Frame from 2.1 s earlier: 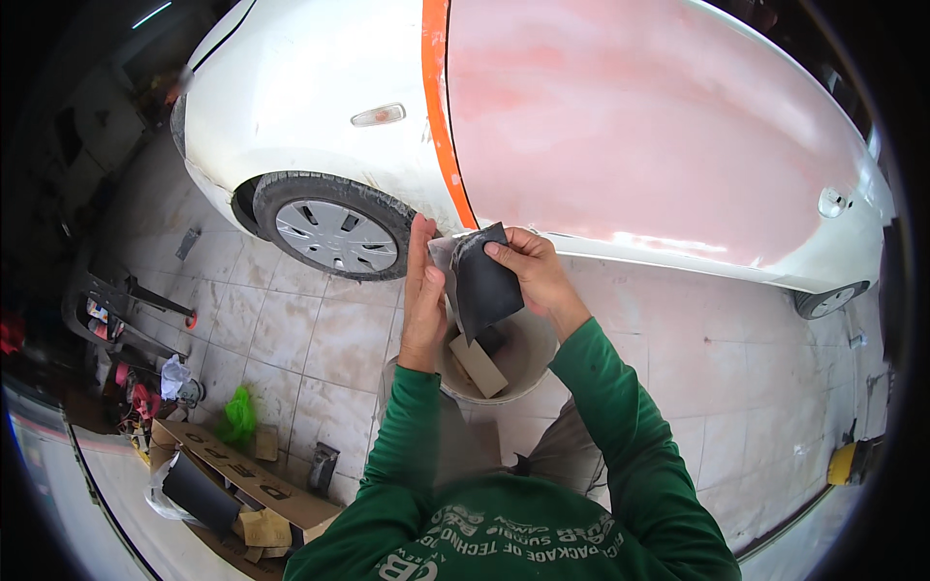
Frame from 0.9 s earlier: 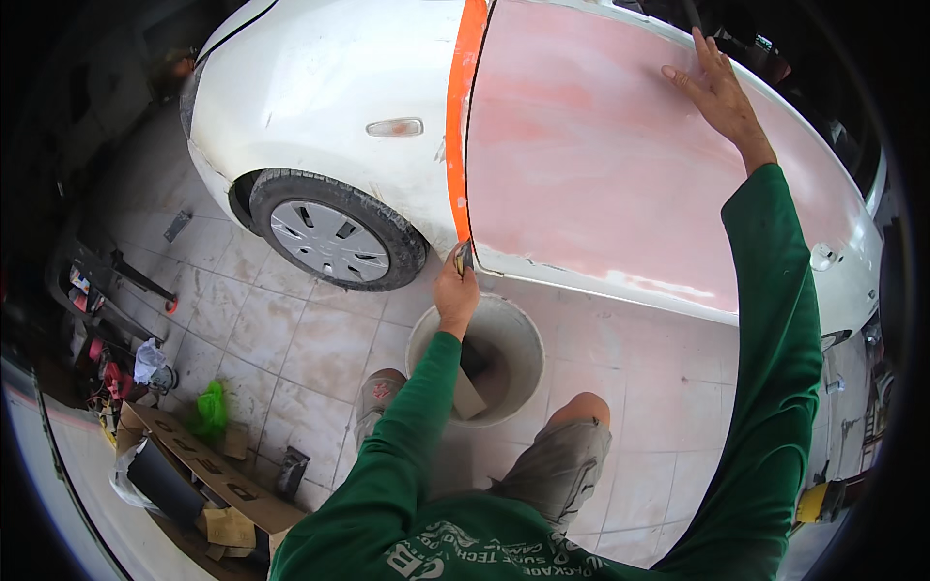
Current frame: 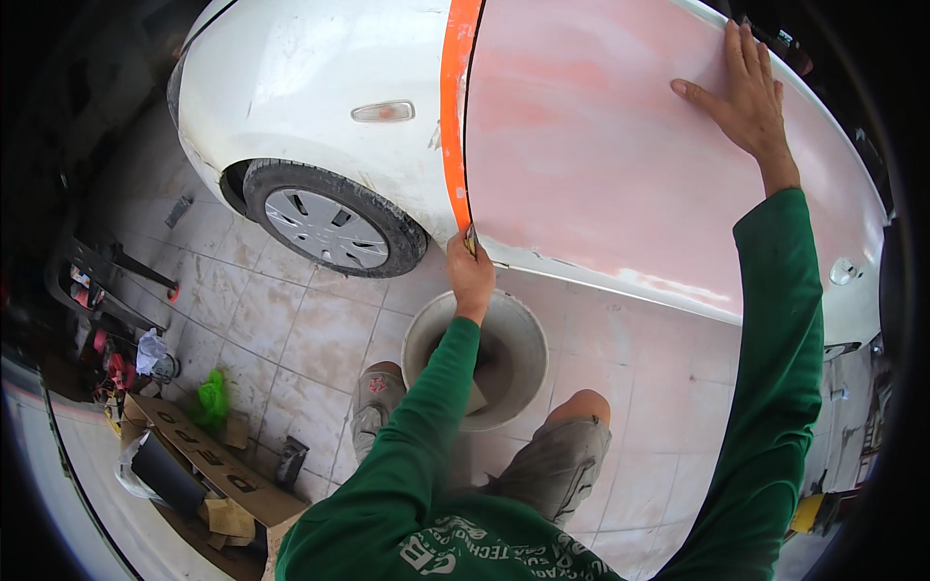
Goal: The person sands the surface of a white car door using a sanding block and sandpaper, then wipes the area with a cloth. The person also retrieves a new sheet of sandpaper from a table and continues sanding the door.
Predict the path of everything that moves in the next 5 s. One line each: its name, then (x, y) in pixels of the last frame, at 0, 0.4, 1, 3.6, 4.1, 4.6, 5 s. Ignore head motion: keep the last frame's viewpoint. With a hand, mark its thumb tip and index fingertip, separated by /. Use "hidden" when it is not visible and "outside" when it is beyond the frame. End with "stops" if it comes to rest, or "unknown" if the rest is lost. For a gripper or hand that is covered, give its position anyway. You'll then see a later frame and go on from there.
sanding block with black sandpaper: (469, 241) (462, 200) (452, 71) (457, 213) (462, 226) (455, 129) (450, 66)
left hand: (476, 246)/(466, 226) (469, 207)/(458, 184) (460, 98)/(454, 80) (460, 216)/(460, 203) (463, 222)/(459, 205) (453, 139)/(454, 122) (458, 17)/(449, 17)

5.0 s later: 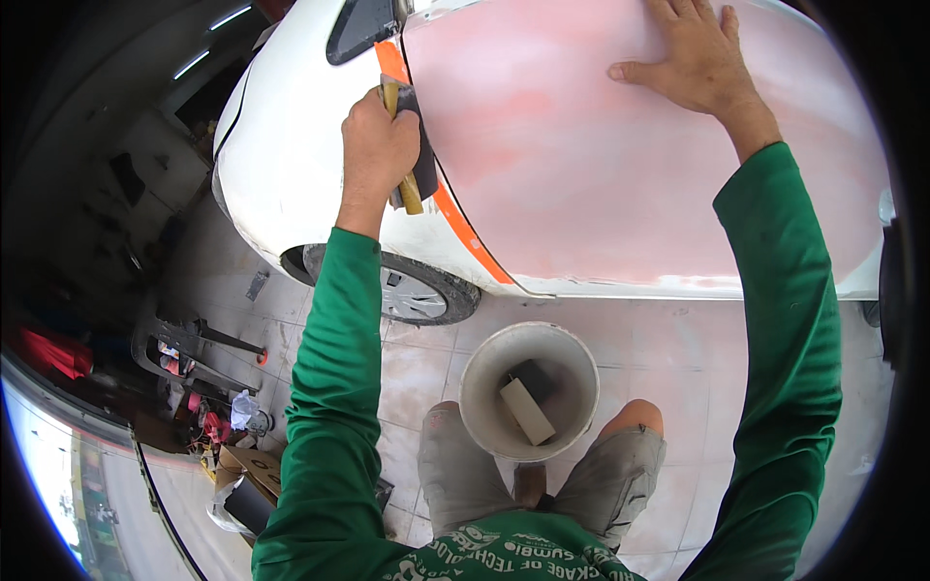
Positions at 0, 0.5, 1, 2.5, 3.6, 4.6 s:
sanding block with black sandpaper: (411, 142) (394, 107) (468, 376) (484, 373) (487, 380) (507, 371)
purple cloth: hidden hidden hidden (469, 20) (555, 335) (559, 408)
left hand: (397, 97)/(394, 97) (385, 77)/(377, 80) (453, 362)/(448, 353) (490, 379)/(482, 366) (484, 376)/(476, 364) (478, 371)/(487, 371)
right hand: (631, 60)/outside (630, 61)/outside (582, 195)/(585, 126) (439, 47)/outside (550, 373)/(541, 362) (535, 369)/(530, 368)

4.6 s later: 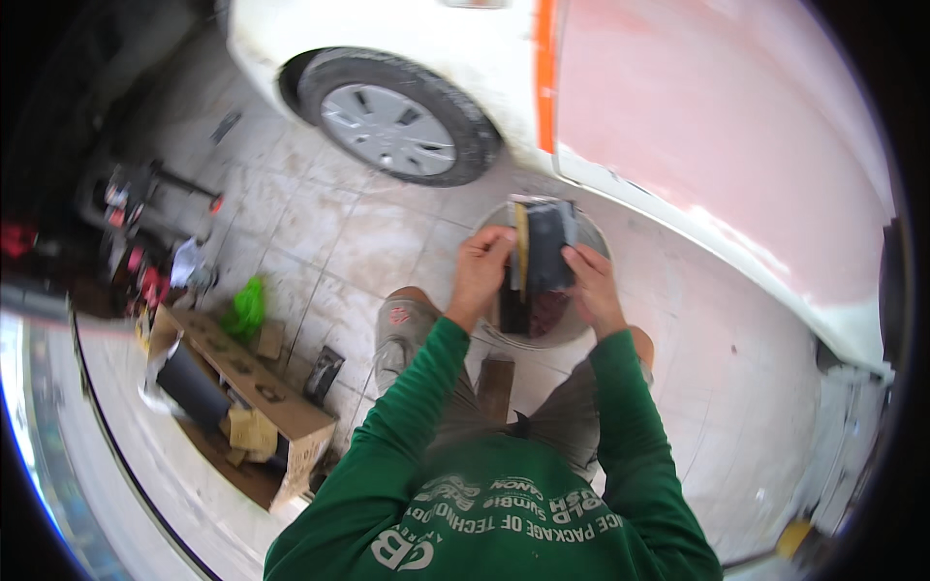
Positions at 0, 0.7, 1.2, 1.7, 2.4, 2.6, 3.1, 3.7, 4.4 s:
sanding block with black sandpaper: (543, 244) (570, 294) (581, 270) (593, 244) (588, 239) (600, 242) (593, 241) (587, 248) (601, 251)
small grey sandpaper sheet: hidden (286, 329) (250, 427) (256, 427) (269, 427) stops
left hand: (515, 233)/(523, 236) (278, 334)/(286, 335) (231, 437)/(236, 440) (544, 273)/(542, 268) (545, 333)/(556, 311) (561, 323)/(557, 298) (540, 297)/(547, 287) (568, 303)/(564, 291) (553, 271)/(560, 248)
right hand: (571, 252)/(564, 249) (583, 286)/(596, 287) (592, 275)/(604, 286) (611, 260)/(614, 254) (608, 255)/(611, 246) (611, 259)/(615, 247) (607, 256)/(612, 244) (602, 265)/(610, 253) (617, 267)/(626, 252)

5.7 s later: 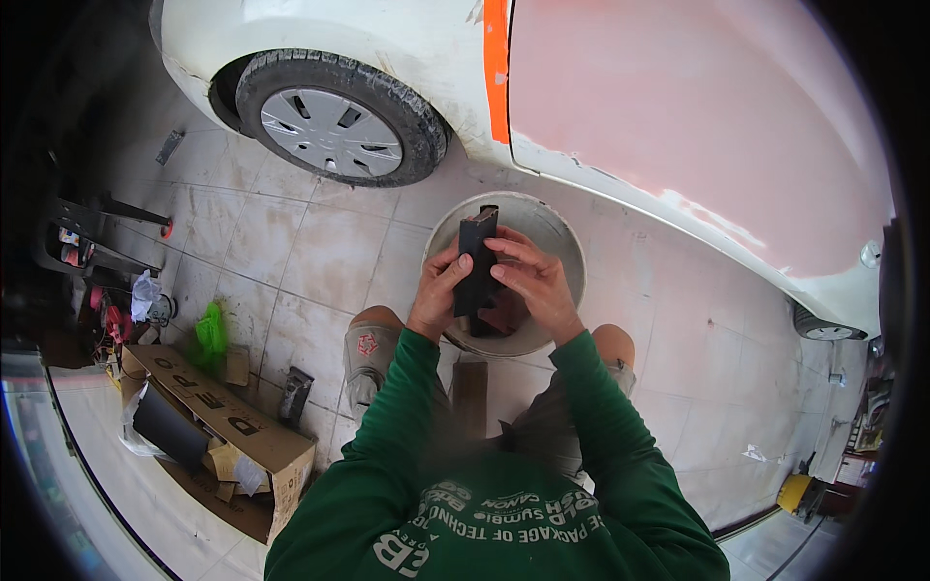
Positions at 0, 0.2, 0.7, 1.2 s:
sanding block with black sandpaper: (475, 263) (451, 250) (470, 251) (459, 247)
purple cloth: (501, 312) (501, 312) (572, 216) outside
left hand: (464, 258)/(484, 245) (462, 258)/(451, 226) (482, 272)/(449, 230) (475, 268)/(447, 228)
right hand: (500, 267)/(490, 240) (501, 245)/(491, 232) (509, 332)/(513, 319) (761, 20)/outside

